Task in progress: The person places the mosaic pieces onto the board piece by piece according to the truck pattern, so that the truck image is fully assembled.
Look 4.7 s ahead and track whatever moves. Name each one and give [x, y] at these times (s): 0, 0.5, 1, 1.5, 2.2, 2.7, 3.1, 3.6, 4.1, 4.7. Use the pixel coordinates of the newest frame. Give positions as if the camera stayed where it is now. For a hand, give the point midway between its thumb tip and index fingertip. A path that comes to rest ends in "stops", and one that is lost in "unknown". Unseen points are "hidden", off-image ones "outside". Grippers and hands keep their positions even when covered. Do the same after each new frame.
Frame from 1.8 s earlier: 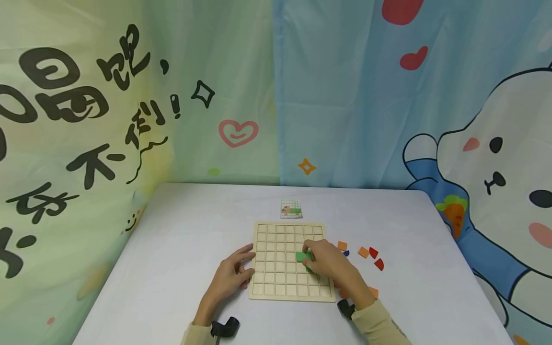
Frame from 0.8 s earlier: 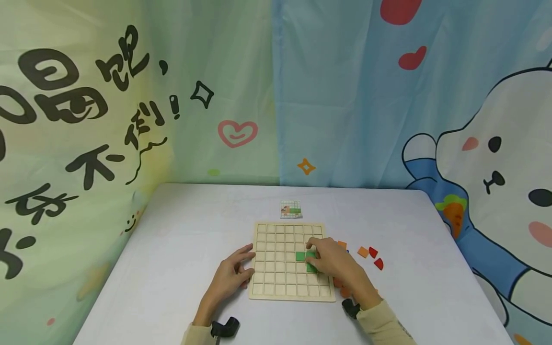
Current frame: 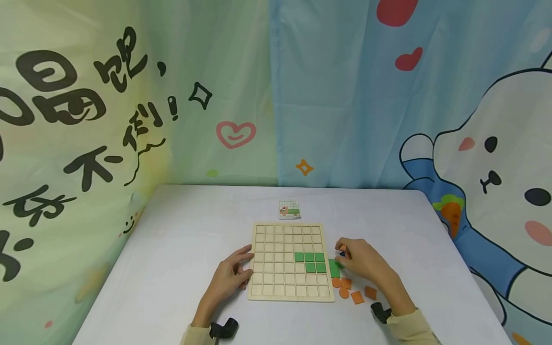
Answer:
green square tile: hidden [342, 262] [343, 263] [343, 263] [340, 261] [330, 264] [321, 264] [309, 266] [301, 266] [300, 267]
right hand: [340, 252] [348, 261] [349, 263] [349, 263] [347, 261] [337, 263] [328, 262] [316, 265] [309, 266] [307, 266]

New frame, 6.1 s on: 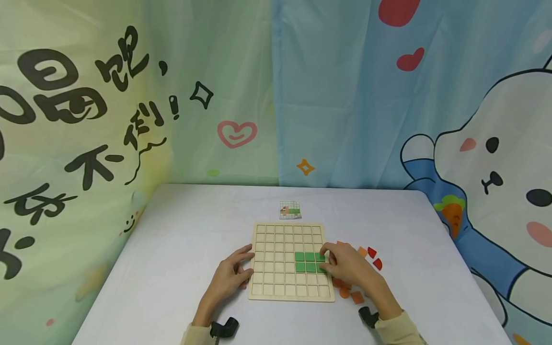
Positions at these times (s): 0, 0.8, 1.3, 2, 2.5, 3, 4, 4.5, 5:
green square tile: [333, 263] [333, 263] [333, 263] [333, 261] [333, 259] [334, 257] [306, 257] [294, 256] [290, 256]
right hand: [325, 258] [343, 259] [343, 261] [341, 260] [342, 260] [343, 257] [314, 256] [303, 255] [299, 254]

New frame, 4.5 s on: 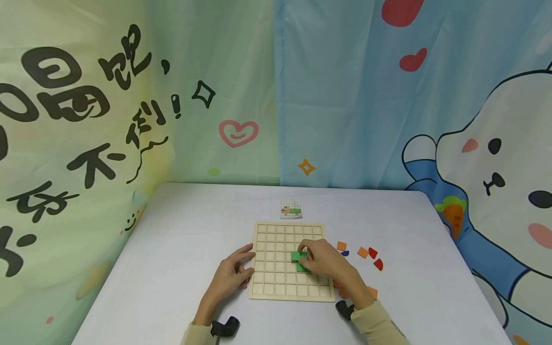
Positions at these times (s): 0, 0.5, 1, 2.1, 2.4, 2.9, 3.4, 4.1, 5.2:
green square tile: [336, 273] [336, 273] [336, 273] [336, 273] [336, 273] [336, 273] [336, 274] [336, 273] [315, 266]
right hand: [304, 254] [300, 254] [298, 254] [326, 255] [334, 260] [343, 269] [345, 273] [344, 272] [323, 264]

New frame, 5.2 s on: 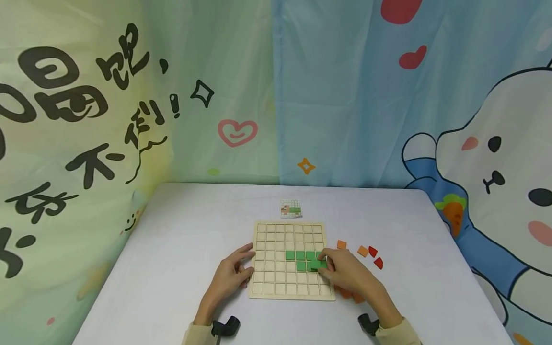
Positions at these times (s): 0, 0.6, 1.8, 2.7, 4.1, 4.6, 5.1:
green square tile: [315, 265] [296, 264] [291, 265] stops
right hand: [323, 263] [305, 262] [299, 264] [314, 258] [345, 242] [349, 241] [350, 242]

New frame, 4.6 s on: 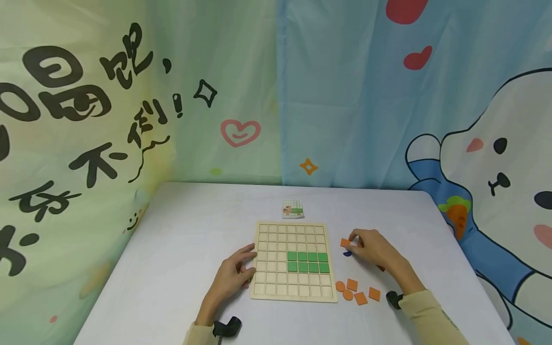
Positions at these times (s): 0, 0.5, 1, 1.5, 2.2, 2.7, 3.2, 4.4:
orange square tile: [345, 243] [345, 242] [346, 244] [335, 244] [302, 253] [285, 263] stops
right hand: [351, 243] [353, 244] [354, 244] [342, 244] [311, 254] [295, 261] stops

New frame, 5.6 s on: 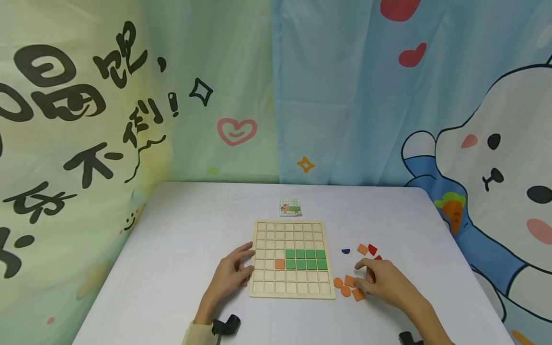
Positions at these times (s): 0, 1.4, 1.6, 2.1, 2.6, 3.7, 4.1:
orange square tile: hidden [372, 287] [369, 284] [351, 275] [320, 271] [276, 264] [271, 264]
right hand: [358, 275] [378, 288] [376, 285] [358, 277] [326, 270] [287, 262] [282, 260]

